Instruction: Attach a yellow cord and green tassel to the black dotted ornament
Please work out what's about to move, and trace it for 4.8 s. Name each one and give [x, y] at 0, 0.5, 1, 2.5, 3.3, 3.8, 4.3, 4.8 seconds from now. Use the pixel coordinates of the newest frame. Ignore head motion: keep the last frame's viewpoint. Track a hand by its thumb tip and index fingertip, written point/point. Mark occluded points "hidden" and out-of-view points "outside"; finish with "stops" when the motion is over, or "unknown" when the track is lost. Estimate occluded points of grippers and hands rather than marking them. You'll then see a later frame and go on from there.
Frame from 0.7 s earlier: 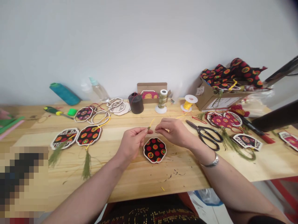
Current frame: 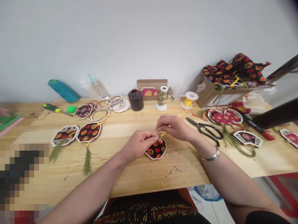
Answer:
green tassel with yellow cord loop: [159, 136] [152, 126] [149, 124] [153, 128] [160, 138] [149, 124] [146, 122] [153, 129]
left hand: [160, 138]/[163, 142] [152, 127]/[155, 130] [148, 127]/[151, 127] [152, 130]/[156, 131] [159, 139]/[159, 146] [148, 125]/[149, 130] [145, 125]/[147, 128] [151, 130]/[153, 134]
right hand: [158, 128]/[158, 131] [157, 128]/[158, 131] [155, 133]/[154, 136] [158, 125]/[158, 128] [157, 127]/[157, 129] [154, 130]/[155, 135] [154, 136]/[154, 142] [158, 120]/[157, 125]

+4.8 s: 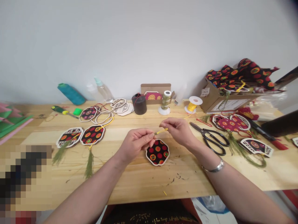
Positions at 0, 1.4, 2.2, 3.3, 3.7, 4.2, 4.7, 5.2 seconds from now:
green tassel with yellow cord loop: [156, 134] [153, 130] [161, 139] [152, 129] [155, 135] [160, 136] [151, 128] [151, 129]
left hand: [155, 135]/[157, 139] [154, 130]/[155, 134] [160, 141]/[161, 144] [150, 131]/[153, 135] [154, 136]/[159, 140] [157, 139]/[161, 139] [150, 129]/[150, 137] [149, 130]/[152, 135]
right hand: [162, 125]/[161, 130] [164, 132]/[164, 137] [163, 130]/[162, 133] [159, 137]/[161, 144] [161, 137]/[157, 141] [160, 132]/[159, 136] [158, 135]/[153, 135] [161, 139]/[158, 142]

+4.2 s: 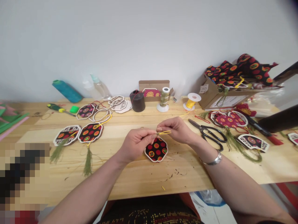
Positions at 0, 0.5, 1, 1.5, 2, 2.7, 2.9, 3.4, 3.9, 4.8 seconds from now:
green tassel with yellow cord loop: [158, 133] [149, 125] [148, 126] [157, 134] [153, 127] [151, 126] [151, 126] [152, 126] [151, 127] [149, 124]
left hand: [155, 136]/[159, 136] [148, 127]/[148, 134] [147, 127]/[150, 133] [157, 137]/[159, 142] [151, 129]/[154, 132] [149, 128]/[150, 136] [150, 129]/[151, 136] [152, 128]/[153, 134] [150, 128]/[154, 130] [147, 128]/[150, 133]
right hand: [158, 129]/[157, 133] [156, 132]/[151, 132] [159, 136]/[157, 139] [162, 129]/[158, 133] [154, 129]/[153, 133] [152, 128]/[151, 129] [152, 129]/[151, 128] [152, 127]/[152, 128] [153, 126]/[152, 128] [151, 127]/[150, 132]

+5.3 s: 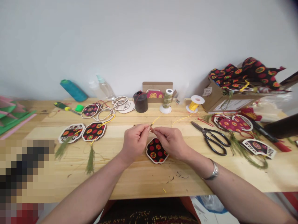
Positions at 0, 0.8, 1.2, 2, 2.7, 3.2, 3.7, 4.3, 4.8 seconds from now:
green tassel with yellow cord loop: [151, 126] [156, 132] [157, 129] [151, 126] [159, 134] [152, 126] [152, 126] [153, 129] [160, 134]
left hand: [150, 129]/[153, 130] [155, 135]/[159, 138] [153, 132]/[158, 132] [149, 129]/[153, 131] [157, 136]/[161, 140] [150, 129]/[154, 130] [149, 129]/[153, 132] [151, 130]/[154, 133] [156, 136]/[162, 137]
right hand: [155, 132]/[157, 141] [161, 132]/[161, 135] [160, 128]/[158, 133] [159, 135]/[157, 143] [164, 130]/[160, 133] [158, 131]/[156, 137] [158, 133]/[158, 139] [160, 135]/[158, 137] [162, 127]/[160, 131]

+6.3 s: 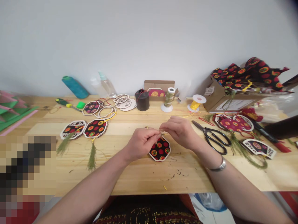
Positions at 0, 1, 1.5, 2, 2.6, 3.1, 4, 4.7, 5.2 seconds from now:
green tassel with yellow cord loop: [160, 132] [154, 125] [156, 129] [159, 130] [155, 125] [156, 126] [156, 126] [154, 123] [154, 125]
left hand: [160, 135]/[162, 141] [152, 127]/[154, 132] [153, 130]/[156, 134] [156, 132]/[159, 136] [152, 128]/[155, 133] [155, 128]/[157, 132] [157, 129]/[157, 132] [154, 125]/[155, 128] [153, 127]/[154, 132]
right hand: [164, 127]/[161, 131] [160, 133]/[159, 135] [161, 134]/[160, 136] [160, 128]/[159, 132] [155, 127]/[154, 126] [156, 126]/[156, 129] [156, 127]/[156, 129] [156, 127]/[156, 131] [159, 132]/[158, 137]

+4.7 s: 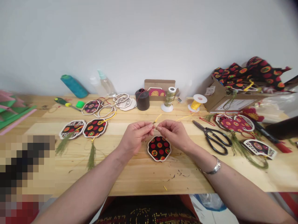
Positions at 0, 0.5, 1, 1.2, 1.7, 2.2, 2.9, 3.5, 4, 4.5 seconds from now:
green tassel with yellow cord loop: [155, 123] [155, 125] [157, 131] [163, 134] [156, 124] [155, 124] [154, 125] [157, 127] [154, 124] [157, 128]
left hand: [155, 125]/[155, 128] [154, 127]/[155, 132] [157, 134]/[160, 139] [160, 135]/[163, 138] [154, 126]/[155, 133] [154, 127]/[156, 133] [153, 128]/[155, 132] [154, 129]/[157, 133] [152, 127]/[154, 131] [155, 129]/[158, 132]
right hand: [157, 127]/[157, 131] [160, 132]/[159, 137] [160, 134]/[161, 138] [163, 126]/[162, 131] [160, 129]/[158, 133] [160, 129]/[158, 133] [162, 134]/[159, 137] [162, 126]/[161, 130] [161, 131]/[161, 139] [162, 133]/[161, 135]

